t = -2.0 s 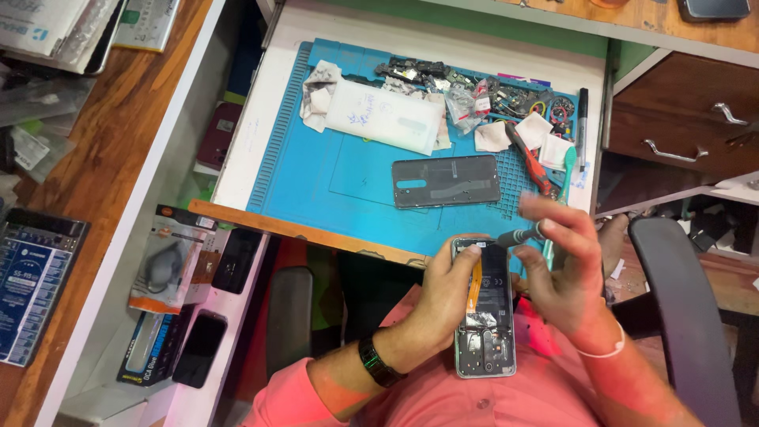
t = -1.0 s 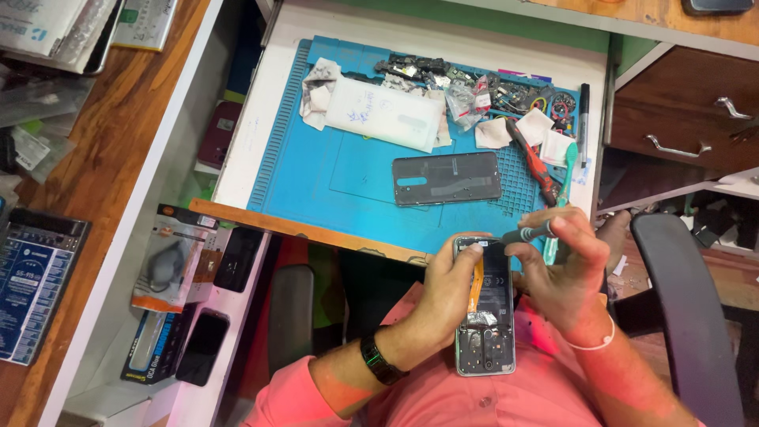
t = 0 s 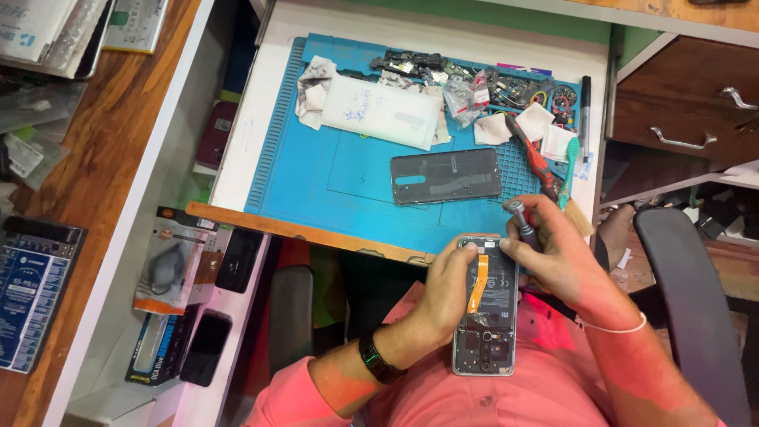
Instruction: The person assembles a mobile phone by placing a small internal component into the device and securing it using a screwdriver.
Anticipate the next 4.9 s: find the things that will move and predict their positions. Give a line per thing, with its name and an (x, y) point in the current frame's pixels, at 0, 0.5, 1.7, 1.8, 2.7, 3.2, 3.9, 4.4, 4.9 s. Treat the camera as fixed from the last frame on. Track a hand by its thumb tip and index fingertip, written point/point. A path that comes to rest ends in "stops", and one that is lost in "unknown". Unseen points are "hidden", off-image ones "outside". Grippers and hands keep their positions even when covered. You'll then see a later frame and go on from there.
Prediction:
gray precision screwdriver: (523, 227) (513, 156) (507, 213) (506, 213) (507, 217) (509, 218) (490, 248) (485, 245) (485, 245)
left hand: (471, 245)/(499, 242) (480, 249)/(495, 245) (454, 243)/(495, 248) (454, 242)/(495, 250) (456, 242)/(497, 246) (456, 243)/(497, 249) (453, 246)/(491, 252) (454, 239)/(494, 249) (454, 240)/(494, 250)
right hand: (505, 244)/(509, 210) (505, 170)/(511, 147) (499, 227)/(538, 176) (498, 226)/(535, 178) (498, 229)/(539, 181) (502, 231)/(545, 182) (484, 258)/(526, 229) (494, 258)/(508, 241) (495, 252)/(509, 236)

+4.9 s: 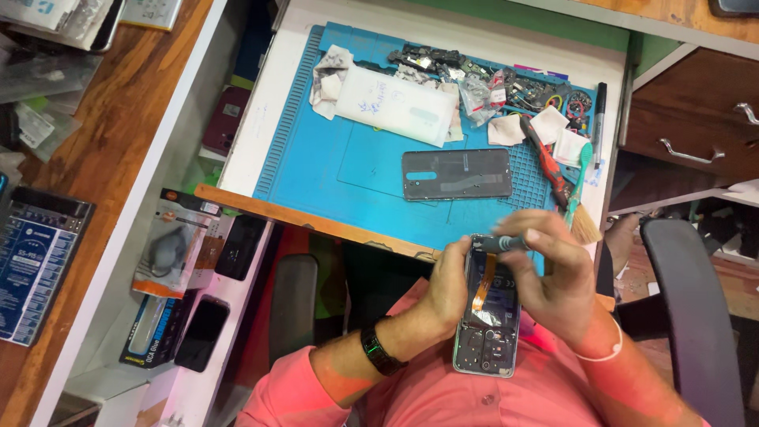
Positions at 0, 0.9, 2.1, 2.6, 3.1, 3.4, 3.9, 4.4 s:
gray precision screwdriver: (500, 243) (530, 154) (553, 180) (557, 227) (551, 235) (525, 249) (526, 249) (530, 245)
left hand: (464, 237)/(504, 250) (481, 246)/(512, 256) (483, 248)/(506, 243) (473, 239)/(506, 241) (474, 242)/(506, 242) (485, 246)/(504, 246) stops
right hand: (509, 251)/(528, 235) (514, 174)/(563, 120) (538, 198)/(595, 146) (535, 246)/(607, 200) (526, 253)/(598, 214) (526, 262)/(553, 234) (535, 256)/(563, 237) (535, 255)/(566, 236)

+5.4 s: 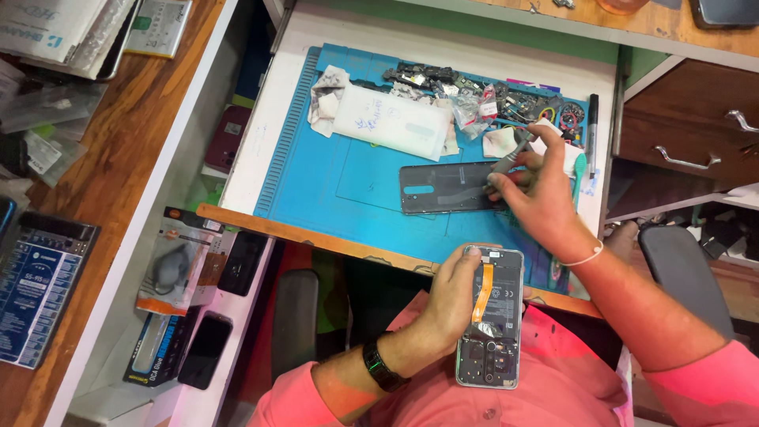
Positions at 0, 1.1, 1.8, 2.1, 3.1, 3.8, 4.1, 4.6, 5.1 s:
gray precision screwdriver: (506, 163) (515, 163) (503, 168) (541, 212) (534, 234) (522, 239) (518, 240) (518, 236) (525, 155)
left hand: (473, 244)/(501, 252) (472, 244)/(502, 251) (471, 247)/(500, 251) (470, 245)/(500, 250) (455, 238)/(504, 248) (458, 238)/(499, 250) (459, 236)/(505, 251) (464, 241)/(497, 247) (478, 245)/(502, 255)
right hand: (497, 178)/(530, 128) (505, 181)/(546, 127) (494, 185)/(527, 144) (526, 225)/(579, 178) (515, 250)/(572, 214) (519, 249)/(554, 217) (522, 250)/(550, 226) (510, 259)/(549, 222) (513, 172)/(554, 127)

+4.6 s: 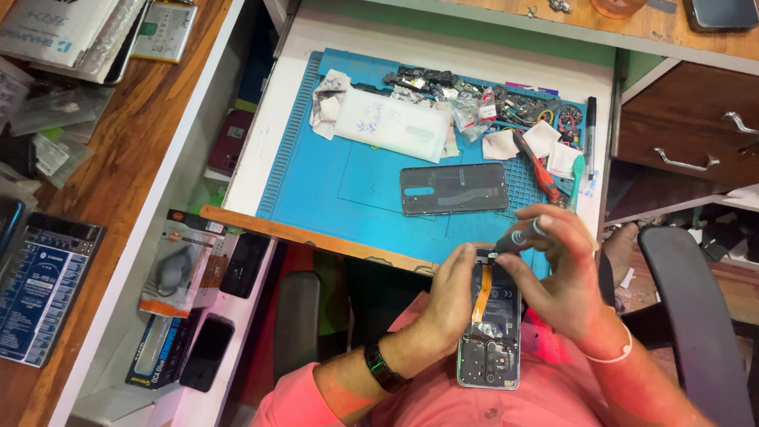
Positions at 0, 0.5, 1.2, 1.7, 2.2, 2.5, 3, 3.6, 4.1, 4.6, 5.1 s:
gray precision screwdriver: (516, 238) (522, 161) (516, 166) (561, 191) (570, 228) (568, 228) (572, 230) (579, 236) (579, 251) (573, 254) (553, 251)
right hand: (508, 261)/(545, 224) (511, 178)/(549, 134) (505, 188)/(543, 139) (546, 204)/(589, 163) (557, 234)/(607, 201) (555, 234)/(605, 199) (555, 237)/(609, 202) (557, 242)/(625, 215) (554, 257)/(630, 238) (547, 257)/(620, 242) (563, 260)/(595, 249)

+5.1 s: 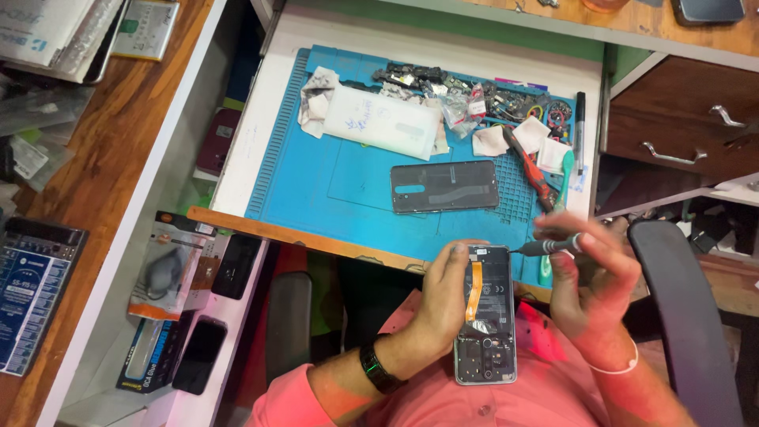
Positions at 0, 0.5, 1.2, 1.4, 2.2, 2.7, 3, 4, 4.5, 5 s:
gray precision screwdriver: (544, 247) (530, 239) (530, 234) (528, 235) (528, 233) (516, 175) (475, 176) (553, 226) stops
left hand: (459, 243)/(488, 249) (447, 245)/(476, 243) (445, 245)/(475, 243) (443, 245)/(475, 243) (443, 245)/(475, 243) (449, 247)/(482, 249) (451, 251)/(483, 248) stops
right hand: (554, 256)/(586, 244) (532, 250)/(564, 233) (528, 242)/(570, 219) (524, 245)/(569, 217) (533, 248)/(564, 223) (507, 195)/(553, 139) (468, 199)/(499, 147) (538, 231)/(586, 198) (534, 234)/(591, 200) (534, 237)/(594, 201)

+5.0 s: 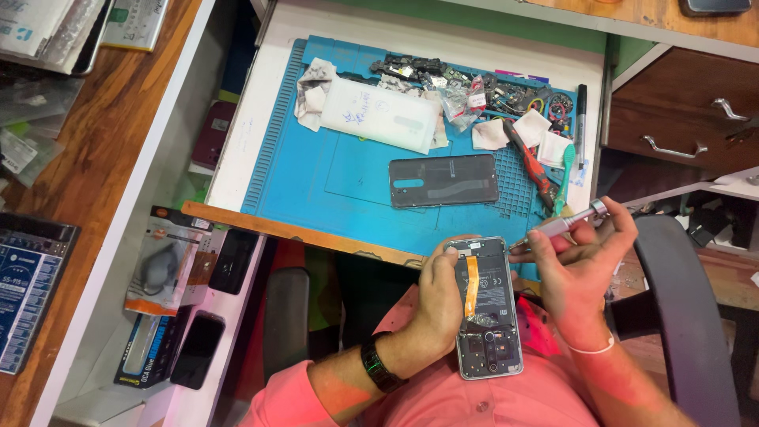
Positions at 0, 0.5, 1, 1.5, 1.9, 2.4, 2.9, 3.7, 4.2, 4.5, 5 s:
opened smartphone with orange flex cable: (485, 308) (484, 307) (483, 308) (484, 310) (484, 310) (484, 311) (485, 312) (483, 313) (450, 277) (477, 279) (533, 221)
gray precision screwdriver: (559, 225) (556, 242) (526, 251) (538, 248) (536, 248) (533, 250) (537, 247) (539, 244) (483, 241) (485, 253) (487, 271)
left hand: (450, 251)/(483, 243) (450, 250)/(478, 242) (449, 249)/(478, 242) (449, 251)/(482, 246) (450, 249)/(484, 245) (450, 249)/(487, 246) (450, 250)/(486, 247) (456, 246)/(490, 248) (405, 218)/(431, 224) (465, 305)/(462, 278) (349, 285)/(332, 241)
right hand: (536, 235)/(599, 199) (526, 250)/(593, 228) (522, 262)/(556, 242) (526, 254)/(582, 232) (535, 261)/(582, 247) (540, 255)/(581, 241) (542, 258)/(579, 242) (540, 255)/(582, 229) (492, 259)/(480, 237) (528, 288)/(490, 279) (555, 263)/(541, 235)

